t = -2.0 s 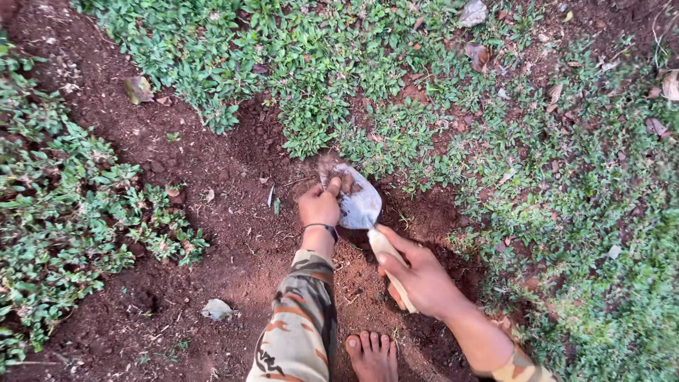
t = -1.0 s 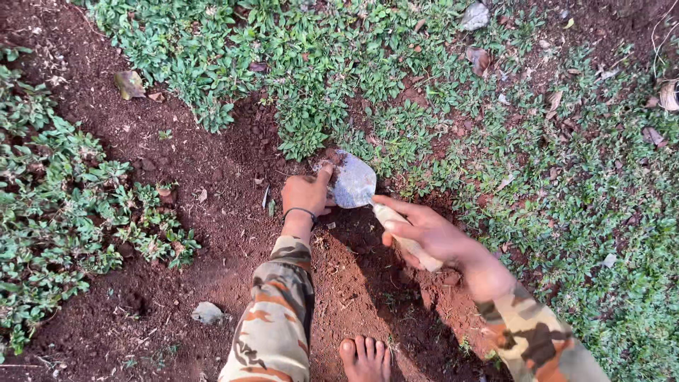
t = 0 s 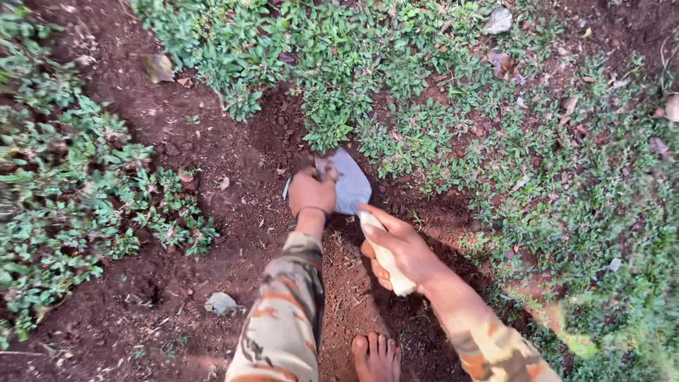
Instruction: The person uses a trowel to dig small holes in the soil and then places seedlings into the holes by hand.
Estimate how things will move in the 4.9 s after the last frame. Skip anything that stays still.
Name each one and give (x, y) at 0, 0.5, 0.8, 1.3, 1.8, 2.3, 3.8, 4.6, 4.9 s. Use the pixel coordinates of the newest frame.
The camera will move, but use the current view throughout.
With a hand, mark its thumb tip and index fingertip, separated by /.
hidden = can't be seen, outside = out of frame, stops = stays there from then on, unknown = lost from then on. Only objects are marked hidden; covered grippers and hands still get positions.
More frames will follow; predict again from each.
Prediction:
leafy green seedling clump with soil: (327, 131) (302, 101) (283, 100) (295, 102) (252, 125) (73, 221) (157, 277) (147, 268) (145, 272)
left hand: (333, 176)/(325, 181) (325, 175)/(316, 185) (318, 125)/(272, 116) (294, 123)/(280, 110) (236, 149)/(218, 136) (26, 291)/(19, 275) (119, 316)/(118, 303) (124, 334)/(116, 301) (119, 322)/(118, 308)
right hand: (366, 230)/(358, 207) (368, 243)/(369, 210) (382, 252)/(382, 229) (366, 176)/(359, 164) (238, 148)/(245, 119) (33, 286)/(36, 249) (122, 322)/(128, 332) (128, 312)/(135, 285) (130, 306)/(139, 287)

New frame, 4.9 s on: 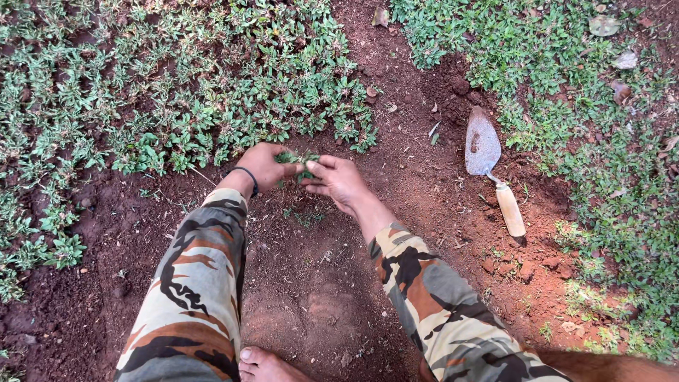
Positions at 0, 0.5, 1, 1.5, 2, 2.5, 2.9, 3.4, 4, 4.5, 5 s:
leafy green seedling clump with soil: (297, 162) (300, 185) (278, 184) (296, 170) (304, 161) (289, 156) (301, 153) (304, 160) (310, 143) (273, 136) (270, 145)
left hand: (301, 171)/(295, 166) (293, 187)/(296, 187) (269, 186)/(271, 185) (298, 176)/(298, 169) (311, 178)/(311, 159) (295, 171)/(300, 156) (303, 168)/(295, 151) (301, 171)/(298, 161) (309, 151)/(305, 143) (269, 147)/(262, 139) (267, 158)/(263, 150)
right hand: (309, 166)/(308, 161) (302, 187)/(302, 182) (342, 179)/(336, 180) (366, 163)/(377, 160) (321, 170)/(319, 160) (351, 154)/(356, 153) (316, 149)/(317, 149) (305, 165)/(308, 162) (323, 140)/(320, 139) (355, 132)/(353, 123) (328, 128)/(331, 123)

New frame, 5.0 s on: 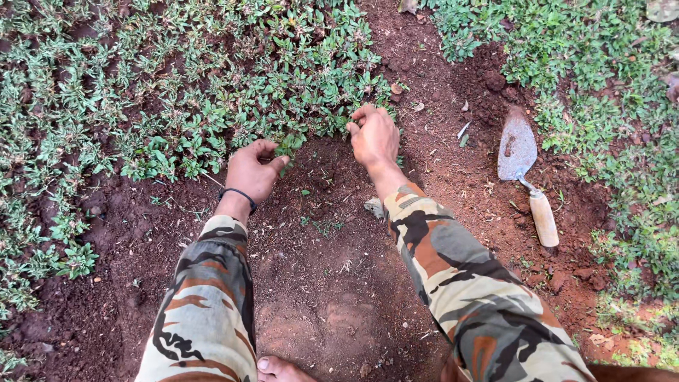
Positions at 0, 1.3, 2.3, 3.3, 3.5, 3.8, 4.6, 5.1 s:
metal trowel with wooden handle: (518, 161) (518, 161) (518, 161) (518, 161) (518, 161) (510, 153) (479, 101) (486, 86)
leafy green seedling clump with soil: (287, 146) (288, 137) (340, 155) hidden hidden hidden hidden hidden
left hand: (284, 160)/(280, 152) (294, 149)/(285, 136) (325, 170)/(323, 149) (343, 130)/(341, 144) (365, 147)/(356, 148) (422, 165)/(416, 159) (447, 119)/(430, 130) (454, 109)/(438, 125)
right hand: (349, 128)/(352, 122) (367, 132)/(371, 123) (348, 161)/(349, 148) (539, 128)/(545, 119) (555, 202)/(560, 189) (543, 191)/(543, 183) (496, 126)/(487, 114) (508, 132)/(501, 102)

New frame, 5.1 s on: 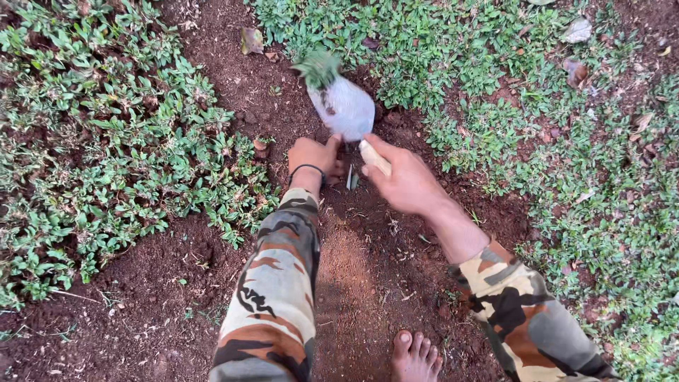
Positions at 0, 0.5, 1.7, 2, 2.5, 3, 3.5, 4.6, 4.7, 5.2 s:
small green seedling clump with soil: (318, 69) (246, 72) (236, 145) (164, 179) (173, 234) (151, 237) (172, 226) hidden hidden hidden
left hand: (340, 140)/(331, 158) (259, 90)/(232, 55) (230, 172)/(220, 151) (140, 218)/(134, 203) (160, 270)/(154, 257) (121, 276)/(129, 260) (149, 265)/(143, 250) (179, 277)/(178, 255) (203, 276)/(191, 249) (221, 280)/(221, 276)
right hand: (370, 180)/(363, 142) (380, 181)/(379, 155) (231, 180)/(224, 154) (142, 232)/(132, 210) (122, 304)/(123, 299) (195, 229)/(194, 216) (198, 218)/(192, 211) (217, 234)/(219, 226) (215, 235)/(216, 228) (255, 217)/(258, 205)

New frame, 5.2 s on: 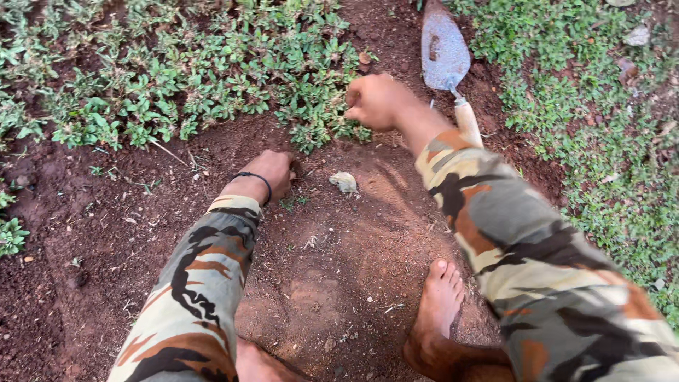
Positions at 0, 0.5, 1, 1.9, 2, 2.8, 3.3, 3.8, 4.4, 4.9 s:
metal trowel with wooden handle: (447, 69) (447, 69) (445, 70) (432, 46) (434, 48) (428, 50) (438, 30) (458, 52) (461, 48) (461, 48)
dense green seedling tuft with soil: hidden outside outside outside outside outside outside (366, 22) (380, 32) (389, 58)
left hand: (292, 175)/(288, 174) (372, 175)/(359, 176) (441, 86)/(415, 92) (446, 66)/(447, 67) (446, 70)/(449, 69) (437, 71)/(431, 68) (435, 60)/(446, 46) (390, 26)/(366, 10) (406, 34)/(395, 28) (404, 73)/(389, 23)
right hand: (348, 116)/(349, 108) (471, 141)/(483, 125) (466, 119)/(469, 99) (474, 92)/(476, 62) (479, 94)/(482, 61) (461, 98)/(465, 65) (477, 95)/(463, 54) (473, 113)/(477, 93) (463, 69)/(462, 59) (417, 59)/(418, 42)

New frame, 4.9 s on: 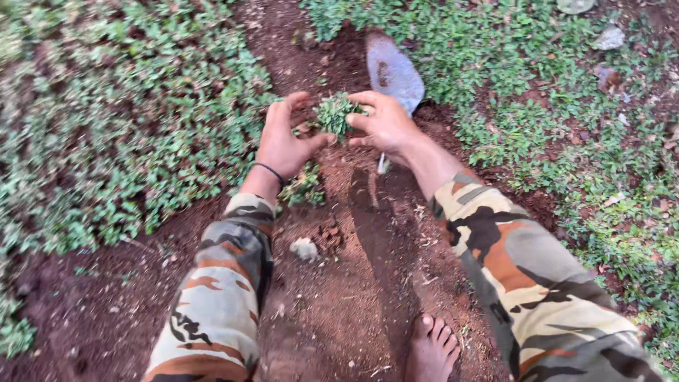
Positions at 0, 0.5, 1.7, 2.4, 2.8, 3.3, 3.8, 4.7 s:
dense green seedling tuft with soil: (336, 114) (201, 152) (205, 206) (215, 223) (194, 225) (199, 227) (196, 212) (189, 230)
left hand: (331, 138)/(307, 95) (188, 164)/(177, 173) (190, 216)/(195, 214) (201, 244)/(195, 245) (178, 247)/(180, 234) (189, 245)/(182, 230) (192, 232)/(187, 219) (167, 252)/(167, 248)
right hand: (347, 119)/(350, 99) (174, 176)/(182, 141) (194, 226)/(192, 209) (231, 212)/(231, 217) (232, 198)/(233, 192) (229, 200)/(233, 186) (183, 230)/(188, 222) (246, 215)/(238, 216)

